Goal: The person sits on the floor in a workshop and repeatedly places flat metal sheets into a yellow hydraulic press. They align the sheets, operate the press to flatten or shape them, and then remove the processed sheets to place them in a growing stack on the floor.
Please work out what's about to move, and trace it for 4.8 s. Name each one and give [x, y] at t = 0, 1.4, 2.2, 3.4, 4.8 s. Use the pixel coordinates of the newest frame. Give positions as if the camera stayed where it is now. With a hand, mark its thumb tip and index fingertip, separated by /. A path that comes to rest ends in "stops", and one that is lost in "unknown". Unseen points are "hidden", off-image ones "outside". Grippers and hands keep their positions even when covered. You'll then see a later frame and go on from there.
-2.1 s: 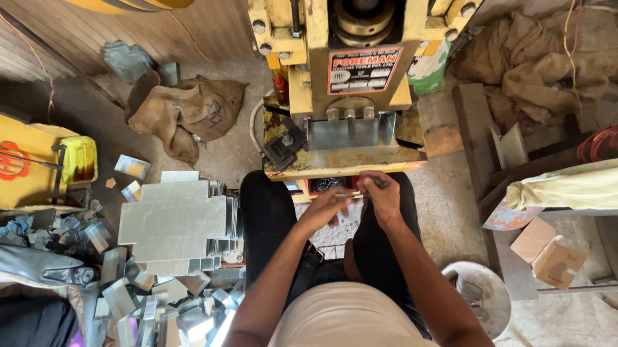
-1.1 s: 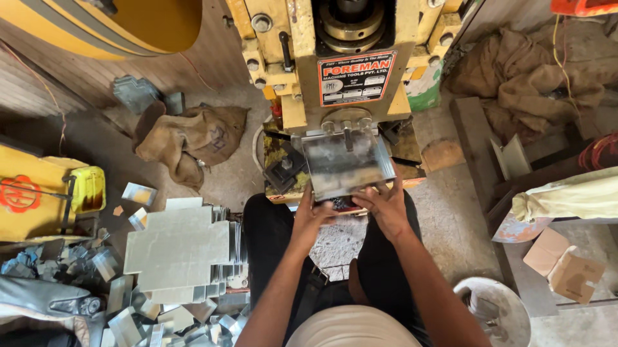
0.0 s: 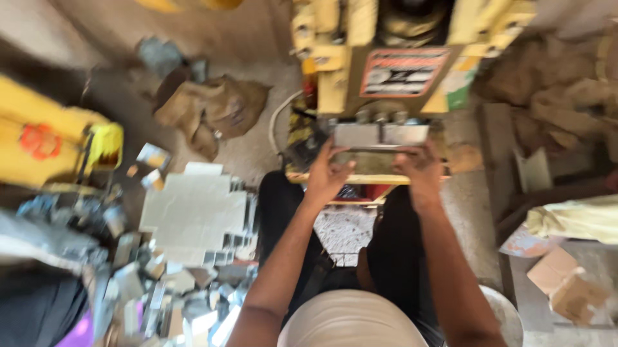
notched metal sheet: [193, 218] [162, 232] [356, 196] [377, 162] [371, 163]
left hand: [352, 165]/[334, 137] [163, 239]/[132, 253] [320, 183]/[318, 175] [319, 174]/[334, 173] [331, 195]/[331, 183]
right hand: [398, 157]/[411, 138] [353, 211]/[346, 211] [391, 222]/[403, 186] [430, 177]/[417, 168] [410, 206]/[411, 189]

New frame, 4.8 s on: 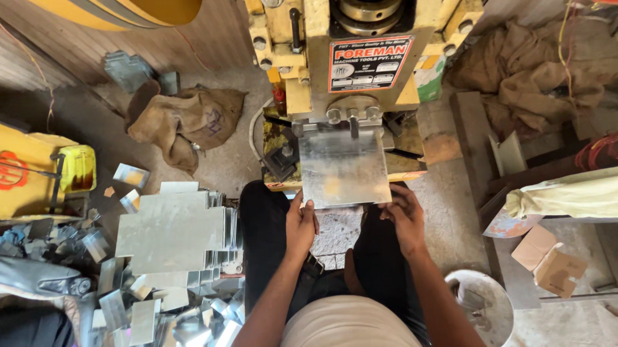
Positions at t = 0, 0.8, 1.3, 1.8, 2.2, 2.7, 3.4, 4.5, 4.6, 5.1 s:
notched metal sheet: [344, 168] [350, 160] [359, 155] [351, 159] [345, 153] [351, 145] [349, 167] [355, 146] [355, 146] [350, 143]
left hand: [311, 202]/[311, 189] [294, 185]/[318, 194] [310, 185]/[323, 176] [323, 191]/[323, 189] [314, 188]/[316, 179] [349, 165]/[353, 173] [297, 177]/[320, 172] [325, 176]/[312, 156] [324, 175]/[314, 156] [318, 173]/[309, 154]
right hand: [390, 205]/[390, 187] [410, 181]/[393, 175] [401, 158]/[392, 151] [361, 190]/[350, 198] [353, 183]/[348, 191] [366, 183]/[359, 188] [386, 184]/[400, 153] [371, 175]/[393, 157] [376, 170]/[395, 154] [380, 167]/[391, 153]

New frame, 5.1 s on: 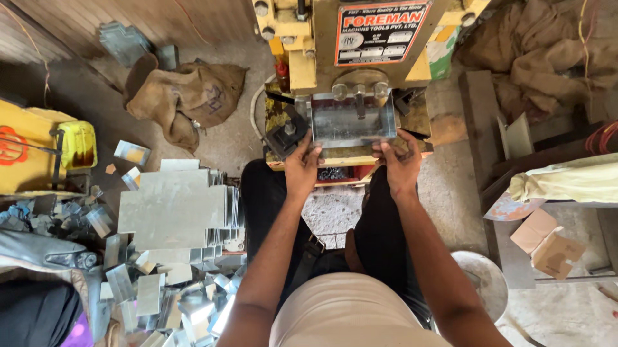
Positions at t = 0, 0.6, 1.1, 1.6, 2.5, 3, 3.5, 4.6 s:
notched metal sheet: [353, 120] [356, 121] [360, 151] [161, 267] hidden hidden hidden hidden
notched metal sheet: [173, 209] [173, 209] [173, 209] [173, 209] [130, 227] [341, 174] [361, 143] [383, 132]
left hand: [319, 150]/[311, 131] [329, 150]/[307, 131] [333, 201]/[321, 181] [316, 219]/[315, 208] [124, 248]/[114, 254] [306, 174]/[301, 162] [321, 166]/[324, 160] [333, 167]/[348, 153]
right hand: [384, 145]/[395, 131] [381, 147]/[411, 122] [398, 152]/[401, 148] [265, 245]/[253, 225] [352, 189]/[347, 187] [382, 199]/[381, 174] [405, 164]/[406, 148] [392, 204]/[369, 188]

